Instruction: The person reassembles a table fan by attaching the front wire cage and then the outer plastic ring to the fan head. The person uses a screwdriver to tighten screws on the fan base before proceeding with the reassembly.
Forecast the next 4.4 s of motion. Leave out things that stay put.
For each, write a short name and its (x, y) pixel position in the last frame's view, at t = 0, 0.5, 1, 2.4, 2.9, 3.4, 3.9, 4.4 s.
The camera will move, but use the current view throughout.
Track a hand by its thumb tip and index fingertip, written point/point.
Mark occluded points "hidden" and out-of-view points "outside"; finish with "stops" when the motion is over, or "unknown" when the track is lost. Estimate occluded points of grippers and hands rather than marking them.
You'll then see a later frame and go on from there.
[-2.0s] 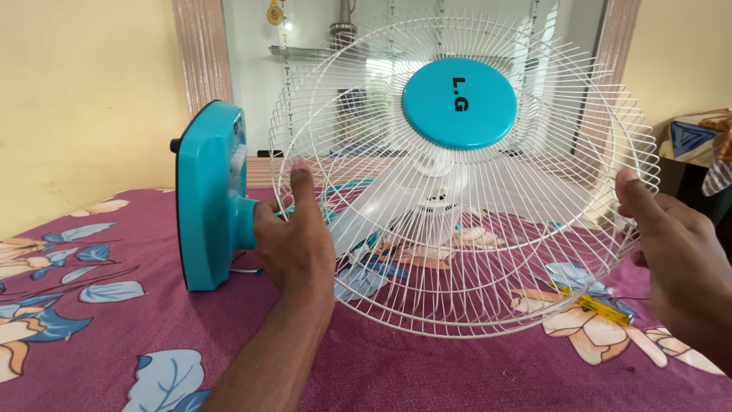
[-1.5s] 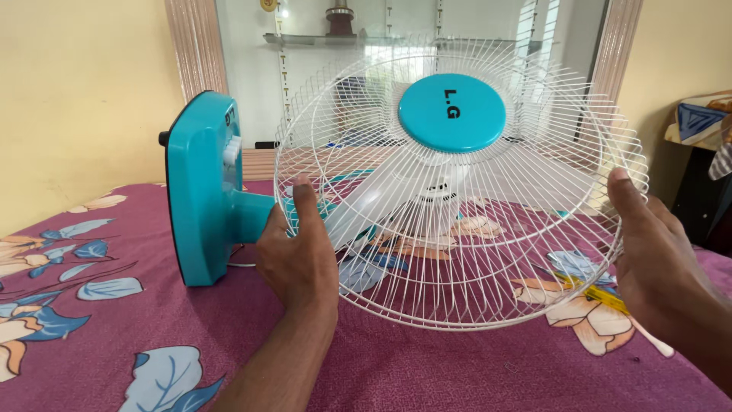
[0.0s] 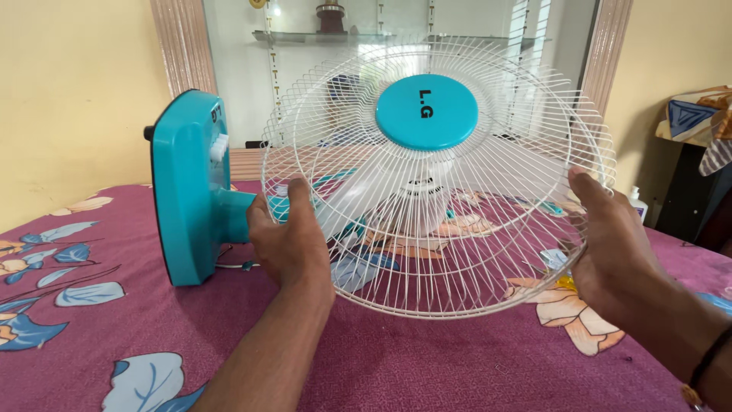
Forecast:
white wire front fan cage with teal cap: (428, 137) (435, 135) (437, 136) (434, 134) (441, 127) (452, 118) (446, 136) (446, 136)
teal plastic fan ring: (335, 176) (335, 176) hidden hidden hidden (583, 141) outside outside
left hand: (299, 178)/(258, 195) (279, 188)/(248, 202) (452, 129)/(421, 93) (575, 138)/(545, 88) (580, 124)/(561, 89) (529, 130)/(512, 103) (481, 148)/(463, 107) (355, 58)/outside
right hand: (581, 174)/(563, 190) (599, 181)/(592, 200) (616, 212)/(603, 214) (548, 222)/(553, 222) (558, 207)/(562, 217) (625, 194)/(622, 195) outside outside/(705, 210)

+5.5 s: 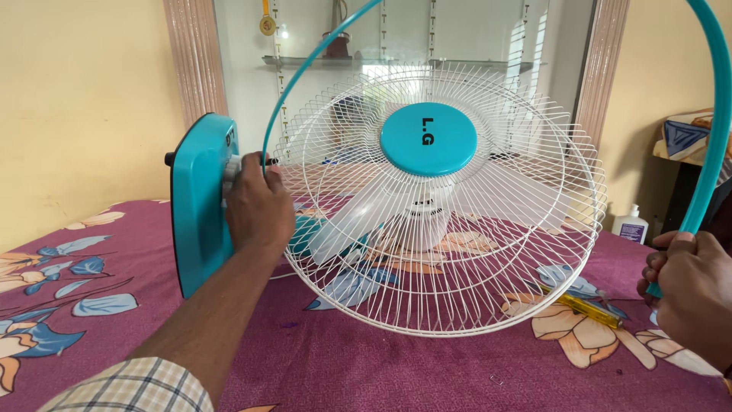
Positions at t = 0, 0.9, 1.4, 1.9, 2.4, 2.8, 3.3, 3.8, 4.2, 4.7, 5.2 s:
teal plastic fan ring: (364, 11) (652, 59) (400, 19) (594, 48) (567, 60) (485, 44) (337, 33) (580, 46) (463, 19) (458, 41) (463, 34)
right hand: (684, 238)/(660, 247) (653, 258)/(638, 264) (651, 263)/(637, 264) (640, 253)/(620, 265) (626, 257)/(610, 269) (622, 259)/(606, 274) (633, 259)/(619, 269) (635, 260)/(622, 271) (668, 236)/(649, 237) (671, 223)/(651, 236) (664, 187)/(650, 185)

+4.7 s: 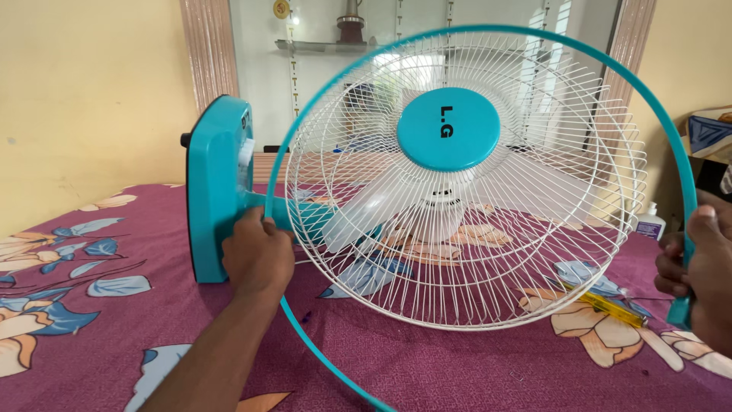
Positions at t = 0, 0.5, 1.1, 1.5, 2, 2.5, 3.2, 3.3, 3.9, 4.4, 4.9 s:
teal plastic fan ring: (480, 29) (485, 21) (463, 78) (468, 48) (465, 37) (461, 54) (451, 69) (451, 66) (451, 56) (456, 64) (456, 67)
left hand: (268, 221)/(265, 209) (276, 212)/(281, 211) (280, 213)/(288, 211) (280, 214)/(288, 207) (281, 213)/(281, 203) (284, 210)/(288, 198) (287, 210)/(295, 198) (289, 208)/(299, 196) (288, 217)/(299, 203) (290, 222)/(301, 208) (294, 224)/(300, 210)
right hand: (697, 222)/(674, 236) (691, 185)/(675, 182) (649, 179)/(634, 182) (648, 185)/(634, 191) (652, 159)/(630, 169) (637, 169)/(625, 180) (634, 187)/(616, 188) (630, 187)/(616, 190) (645, 192)/(629, 165) (641, 185)/(637, 171) (636, 190)/(635, 174)

